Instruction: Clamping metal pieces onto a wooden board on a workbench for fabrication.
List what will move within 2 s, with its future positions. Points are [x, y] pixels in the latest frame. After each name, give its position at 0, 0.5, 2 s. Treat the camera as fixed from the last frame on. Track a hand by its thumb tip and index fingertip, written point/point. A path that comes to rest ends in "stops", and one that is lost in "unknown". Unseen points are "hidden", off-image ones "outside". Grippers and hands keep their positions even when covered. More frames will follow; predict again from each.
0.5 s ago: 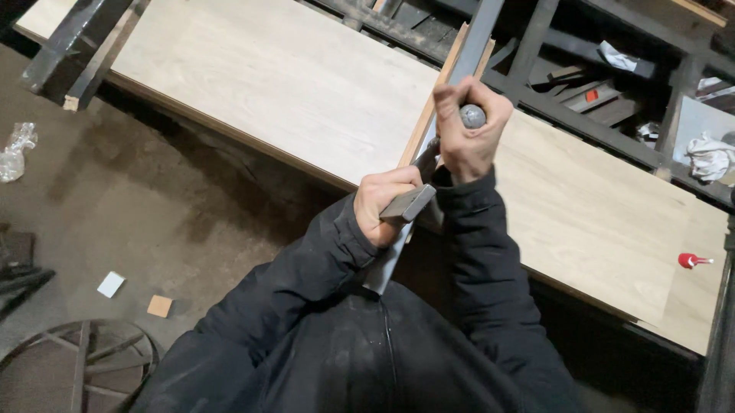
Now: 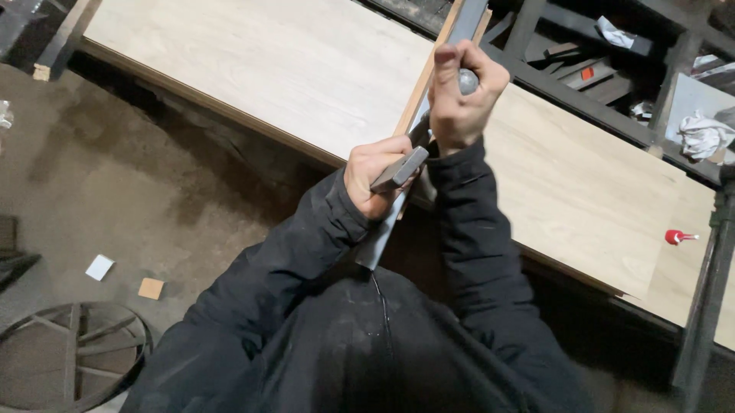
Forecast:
metal bar clamp with round screw handle: [424, 130] [407, 141] [428, 136]
left hand: [396, 175]/[405, 181] [391, 164]/[384, 181] [416, 166]/[407, 179]
right hand: [437, 53]/[435, 83] [386, 76]/[412, 93] [406, 81]/[435, 95]

